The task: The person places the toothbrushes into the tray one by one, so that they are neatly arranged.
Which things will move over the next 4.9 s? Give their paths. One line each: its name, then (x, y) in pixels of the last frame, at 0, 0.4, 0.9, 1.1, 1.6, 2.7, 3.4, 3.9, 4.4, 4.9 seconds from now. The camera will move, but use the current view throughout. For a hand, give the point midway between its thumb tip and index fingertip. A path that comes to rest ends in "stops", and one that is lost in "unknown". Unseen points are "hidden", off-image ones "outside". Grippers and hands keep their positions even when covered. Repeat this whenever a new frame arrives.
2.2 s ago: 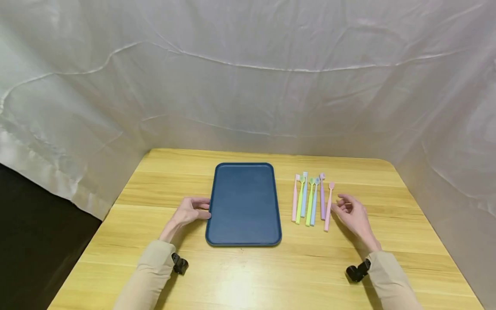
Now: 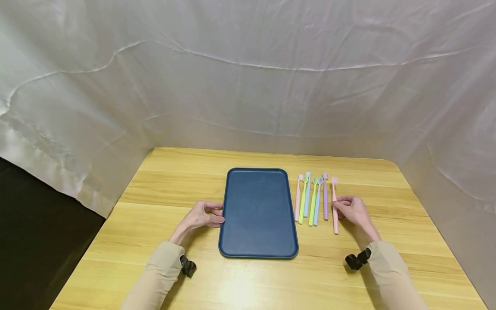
pink toothbrush: (335, 207) (330, 204) (313, 202) (304, 204) (280, 205) (248, 203) (241, 204) stops
right hand: (335, 202) (330, 199) (312, 199) (303, 199) (279, 200) (247, 201) (241, 202) (241, 203) (240, 204) (238, 207)

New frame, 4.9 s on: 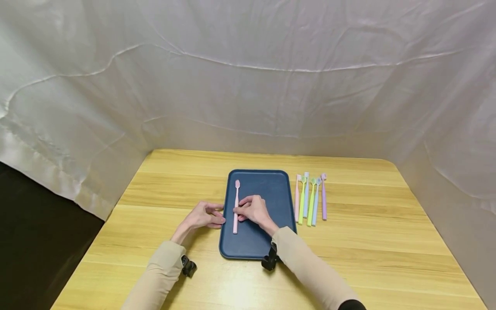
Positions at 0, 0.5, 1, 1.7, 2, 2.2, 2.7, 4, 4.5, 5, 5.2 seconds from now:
right hand: (237, 208) (235, 207) (235, 207) (235, 206) (235, 206) (236, 206) (241, 204) (321, 196) (325, 197) (327, 202) (328, 205)

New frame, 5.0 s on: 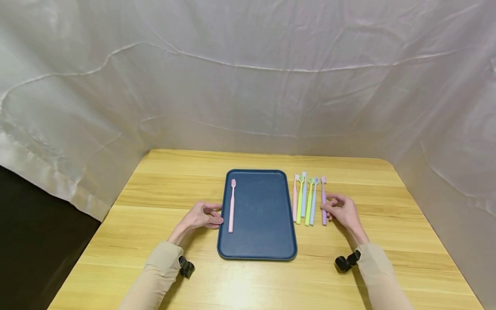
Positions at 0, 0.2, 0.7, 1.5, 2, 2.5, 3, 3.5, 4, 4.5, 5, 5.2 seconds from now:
purple toothbrush: (324, 202) (325, 205) (326, 206) (325, 206) (326, 207) (328, 207) (327, 205) (327, 202) (322, 200) (306, 201) (289, 201) (282, 202)
right hand: (325, 201) (326, 205) (327, 201) (326, 201) (326, 203) (327, 203) (327, 201) (326, 199) (321, 198) (306, 199) (287, 199) (281, 199)

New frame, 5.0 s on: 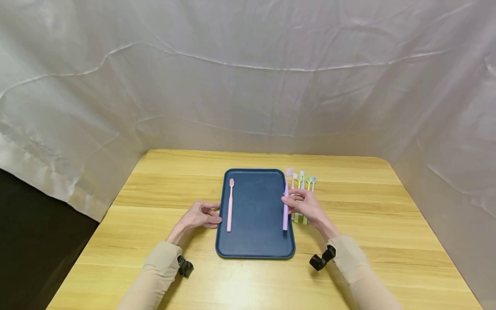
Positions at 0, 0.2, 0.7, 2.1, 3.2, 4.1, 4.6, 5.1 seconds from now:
purple toothbrush: (287, 200) (280, 201) (266, 201) (246, 204) (242, 207) (239, 205) stops
right hand: (285, 198) (278, 198) (266, 199) (246, 203) (242, 204) stops

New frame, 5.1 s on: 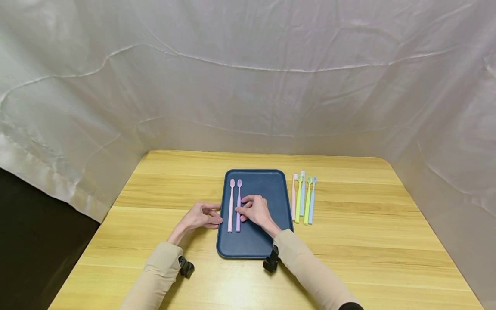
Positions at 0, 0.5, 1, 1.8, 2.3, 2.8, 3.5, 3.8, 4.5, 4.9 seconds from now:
right hand: (240, 205) (240, 205) (241, 204) (301, 195) (315, 198) (315, 199) stops

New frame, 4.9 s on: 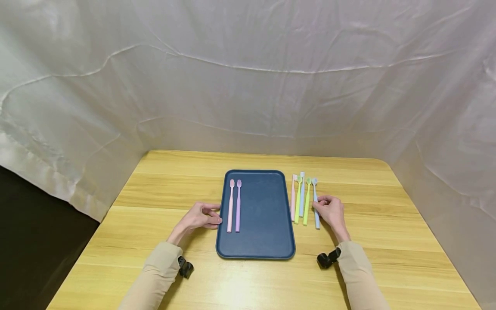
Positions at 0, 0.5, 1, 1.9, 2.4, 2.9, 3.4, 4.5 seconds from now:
light blue toothbrush: (316, 204) (316, 204) (317, 203) (308, 201) (296, 199) (284, 198) (272, 198) (253, 203)
right hand: (317, 202) (317, 201) (316, 201) (306, 199) (295, 198) (283, 197) (271, 196) (252, 203)

